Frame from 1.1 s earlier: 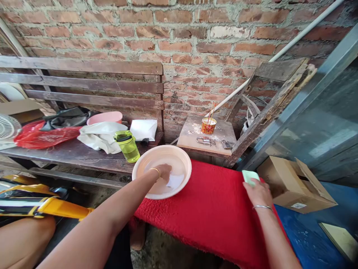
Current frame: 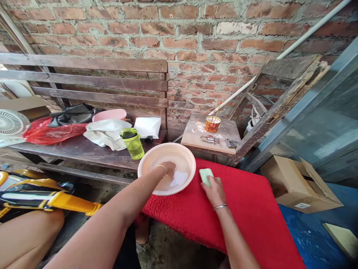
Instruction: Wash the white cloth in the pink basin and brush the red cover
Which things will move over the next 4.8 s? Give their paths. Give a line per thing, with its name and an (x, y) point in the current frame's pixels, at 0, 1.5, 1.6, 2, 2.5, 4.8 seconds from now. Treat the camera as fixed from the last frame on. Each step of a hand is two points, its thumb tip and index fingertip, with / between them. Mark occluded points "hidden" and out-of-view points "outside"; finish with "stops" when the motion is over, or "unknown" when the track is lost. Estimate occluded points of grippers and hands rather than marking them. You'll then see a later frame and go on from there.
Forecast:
light green scrub brush: (207, 177) (274, 233) (278, 241) (250, 242) (299, 263) (178, 211)
right hand: (206, 183)/(208, 178) (273, 243)/(274, 234) (276, 250)/(278, 241) (253, 256)/(252, 242) (287, 267)/(288, 258) (184, 227)/(180, 213)

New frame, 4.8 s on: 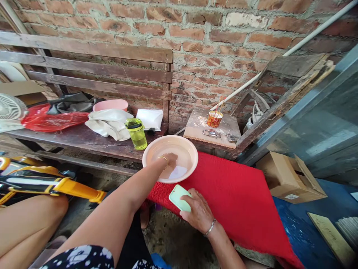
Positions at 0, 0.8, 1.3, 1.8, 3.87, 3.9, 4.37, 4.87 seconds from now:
light green scrub brush: (181, 198) (237, 197) (216, 189) (251, 196) (256, 189) (248, 184) (208, 169) (258, 182)
right hand: (186, 211)/(182, 199) (234, 206)/(235, 199) (216, 200)/(215, 192) (245, 202)/(248, 198) (249, 190)/(255, 190) (241, 187)/(246, 186) (207, 176)/(208, 171) (255, 184)/(262, 185)

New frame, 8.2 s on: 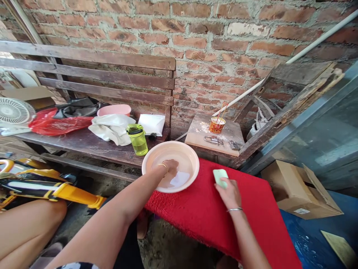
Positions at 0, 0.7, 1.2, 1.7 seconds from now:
light green scrub brush: (221, 178) (280, 202) (203, 183) (286, 216)
right hand: (218, 184)/(220, 180) (271, 201)/(278, 204) (199, 190)/(201, 184) (278, 215)/(284, 217)

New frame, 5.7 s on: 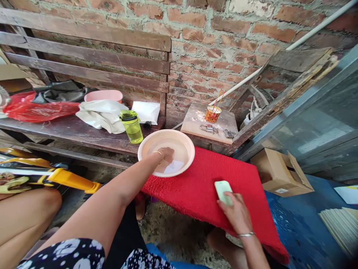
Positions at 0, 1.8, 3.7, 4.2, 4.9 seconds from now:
light green scrub brush: (224, 192) (201, 177) (234, 186) (206, 178) (216, 171)
left hand: (169, 167)/(171, 157) (169, 166)/(171, 157) (162, 175)/(162, 176) (160, 177)/(158, 178) (167, 180)/(165, 179)
right hand: (221, 199)/(222, 194) (198, 185)/(200, 180) (228, 186)/(233, 186) (199, 182)/(206, 179) (210, 175)/(217, 171)

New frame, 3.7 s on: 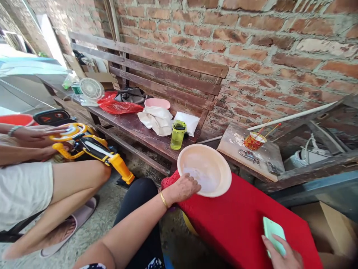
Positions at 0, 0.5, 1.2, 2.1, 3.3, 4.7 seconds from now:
light green scrub brush: (275, 236) (240, 211) (252, 207) (234, 185) (262, 194) outside
left hand: (196, 189)/(195, 190) (195, 191)/(192, 191) (201, 196)/(199, 195) (208, 201)/(216, 196) (207, 201)/(215, 196) (205, 199)/(215, 195)
right hand: (268, 234)/(273, 235) (232, 213)/(238, 212) (246, 209)/(251, 207) (229, 190)/(230, 185) (258, 197)/(259, 195) outside

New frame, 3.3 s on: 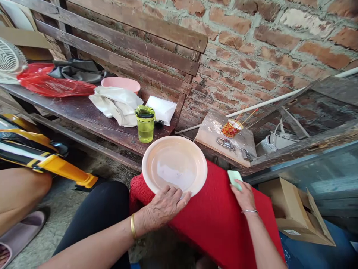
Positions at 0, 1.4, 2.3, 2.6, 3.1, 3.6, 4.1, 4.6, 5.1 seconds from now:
light green scrub brush: (235, 179) (293, 256) outside (225, 233) outside outside outside outside outside
left hand: (179, 200)/(188, 193) (177, 197)/(188, 192) (177, 197)/(188, 192) (177, 196)/(188, 192) (178, 197)/(188, 192) (178, 194)/(187, 190) (176, 192)/(183, 187) (201, 259)/(213, 250) outside
right hand: (232, 184)/(232, 181) (283, 249)/(285, 252) outside (218, 243)/(222, 233) outside outside outside outside outside

